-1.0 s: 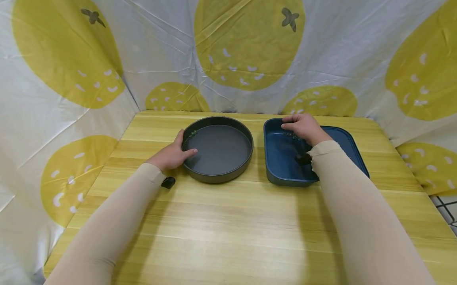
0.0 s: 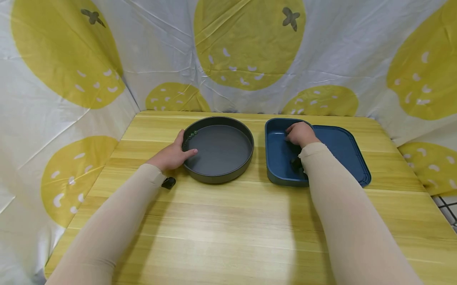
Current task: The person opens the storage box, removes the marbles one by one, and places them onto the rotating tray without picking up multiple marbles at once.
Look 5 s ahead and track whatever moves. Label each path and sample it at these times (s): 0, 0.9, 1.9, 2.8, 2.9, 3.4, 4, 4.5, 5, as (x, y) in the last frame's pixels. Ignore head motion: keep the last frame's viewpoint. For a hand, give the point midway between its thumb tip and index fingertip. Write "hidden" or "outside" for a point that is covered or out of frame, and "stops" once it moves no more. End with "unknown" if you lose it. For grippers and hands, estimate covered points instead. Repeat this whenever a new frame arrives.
small glass marble: hidden (284, 140) (270, 136) (238, 120) (236, 120) (229, 122) (226, 121) (206, 145) (206, 145)
right hand: (292, 136) (289, 140) (274, 136) (242, 120) (240, 121) (234, 124) (231, 124) (241, 116) (285, 101)

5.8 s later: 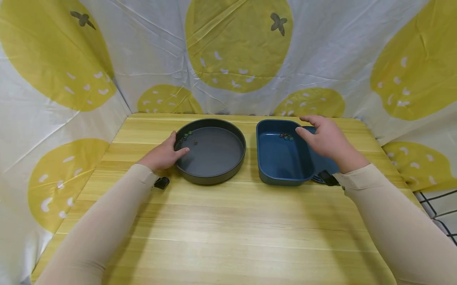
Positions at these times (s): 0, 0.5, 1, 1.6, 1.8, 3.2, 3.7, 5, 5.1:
left hand: (185, 139) (191, 128) (215, 118) (247, 114) (266, 109) (301, 145) (299, 152) (297, 140) (297, 140)
right hand: (303, 123) (309, 142) (306, 151) (306, 155) stops

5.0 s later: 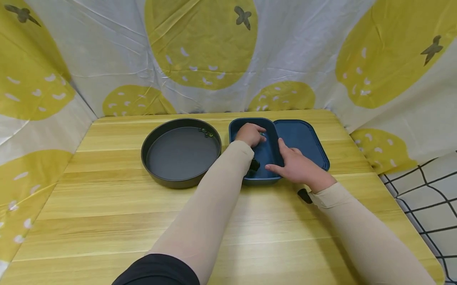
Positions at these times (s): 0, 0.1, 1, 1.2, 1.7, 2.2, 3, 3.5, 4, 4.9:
small glass marble: hidden hidden hidden hidden hidden (271, 143) (267, 129) (206, 128) (198, 130) (182, 134)
left hand: (271, 135) (271, 135) (268, 135) (268, 135) (271, 138) (274, 143) (268, 129) (209, 127) (213, 125) (266, 127)

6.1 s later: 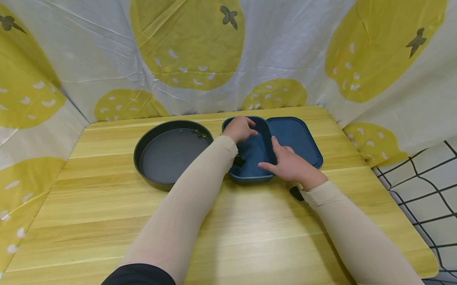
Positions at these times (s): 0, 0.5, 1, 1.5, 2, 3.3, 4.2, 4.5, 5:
small glass marble: hidden hidden hidden (262, 148) (263, 146) (213, 127) hidden hidden hidden
left hand: (262, 130) (262, 135) (266, 143) (268, 147) (269, 147) (218, 127) (208, 125) (237, 118) (269, 117)

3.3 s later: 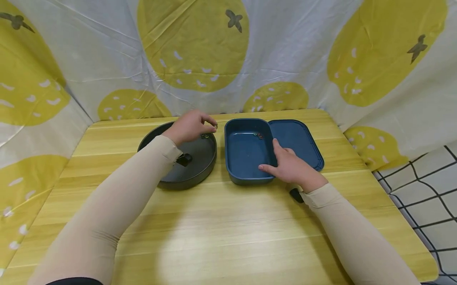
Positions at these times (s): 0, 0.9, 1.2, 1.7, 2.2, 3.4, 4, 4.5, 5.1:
small glass marble: hidden hidden hidden hidden hidden (263, 143) (266, 139) (252, 118) (200, 118)
left hand: (222, 128) (211, 126) (240, 119) (271, 119) (266, 134) (269, 143) (273, 138) (257, 118) (206, 119)

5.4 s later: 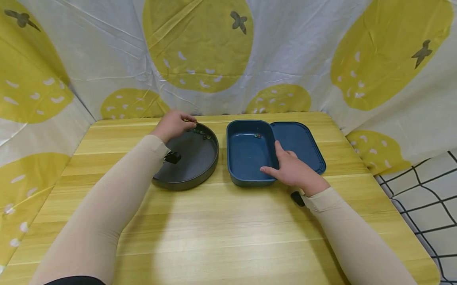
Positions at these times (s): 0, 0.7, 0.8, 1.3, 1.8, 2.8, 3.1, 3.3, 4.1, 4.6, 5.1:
small glass marble: hidden hidden hidden hidden hidden (267, 144) (270, 141) (270, 135) (224, 125) (205, 128) (197, 131)
left hand: (200, 123) (238, 119) (249, 119) (269, 133) (267, 138) (273, 144) (277, 140) (276, 136) (230, 125) (210, 129) (201, 131)

